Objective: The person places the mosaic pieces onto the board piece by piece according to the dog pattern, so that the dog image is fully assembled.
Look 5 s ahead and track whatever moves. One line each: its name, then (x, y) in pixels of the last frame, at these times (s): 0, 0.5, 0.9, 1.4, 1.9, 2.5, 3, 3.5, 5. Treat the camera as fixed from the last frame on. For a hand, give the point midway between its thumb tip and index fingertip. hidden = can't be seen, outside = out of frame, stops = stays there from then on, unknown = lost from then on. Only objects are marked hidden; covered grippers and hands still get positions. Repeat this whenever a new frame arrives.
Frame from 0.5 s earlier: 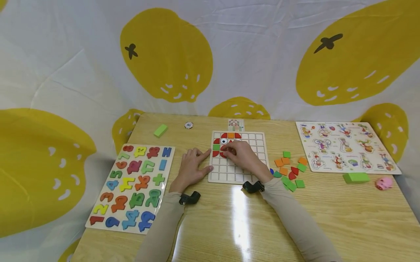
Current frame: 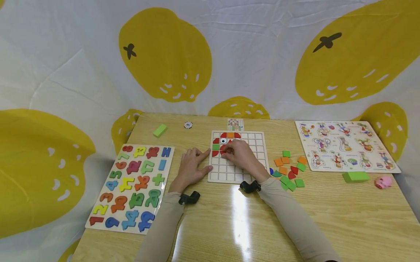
orange square tile: (285, 160) (285, 160) (285, 160) (285, 160) (286, 161) (235, 152) (232, 154) stops
green square tile: (286, 154) (286, 154) (286, 154) (286, 154) (286, 154) (286, 154) (286, 154) hidden (235, 161)
right hand: (221, 154) (251, 147) (289, 154) (289, 156) (285, 158) (235, 154) (230, 156) (274, 151) (235, 162)

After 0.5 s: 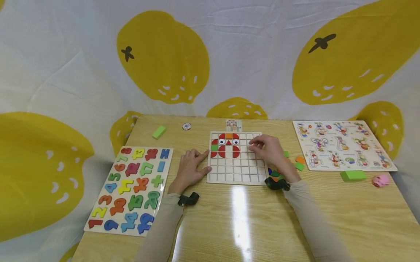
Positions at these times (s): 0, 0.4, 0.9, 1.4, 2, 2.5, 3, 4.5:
orange square tile: (284, 160) (284, 160) (284, 160) (284, 160) (233, 153) (230, 155) stops
green square tile: (285, 154) (285, 154) (285, 154) (285, 154) (285, 154) (285, 154) hidden (234, 161)
right hand: (249, 147) (287, 154) (287, 155) (283, 158) (233, 154) (229, 156) (272, 151) (234, 163)

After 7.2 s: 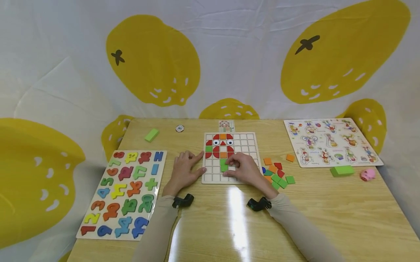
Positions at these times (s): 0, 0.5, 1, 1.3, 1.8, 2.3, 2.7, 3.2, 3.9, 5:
green square tile: (276, 178) (276, 178) (276, 178) (276, 178) (277, 180) (269, 174) (228, 174) (224, 177) stops
orange square tile: (268, 161) (268, 161) (268, 161) (268, 161) (268, 161) (268, 161) (268, 161) (268, 161) hidden (234, 164)
right hand: (224, 171) (224, 171) (271, 175) (279, 180) (278, 182) (272, 174) (228, 177) (223, 180) (259, 161) (233, 165)

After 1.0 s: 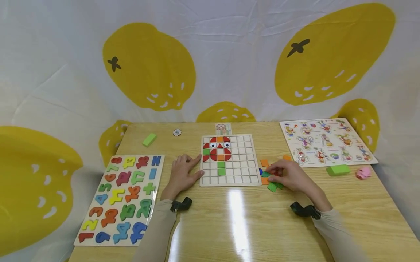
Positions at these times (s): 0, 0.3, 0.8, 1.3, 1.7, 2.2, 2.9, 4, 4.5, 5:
green square tile: (273, 179) (273, 179) (274, 181) (266, 175) (225, 175) (222, 179) stops
orange square tile: (264, 163) (264, 163) (264, 163) (264, 163) (264, 163) (264, 163) hidden (231, 166) stops
right hand: (268, 176) (276, 181) (275, 183) (269, 175) (225, 179) (220, 182) (255, 162) (231, 167) stops

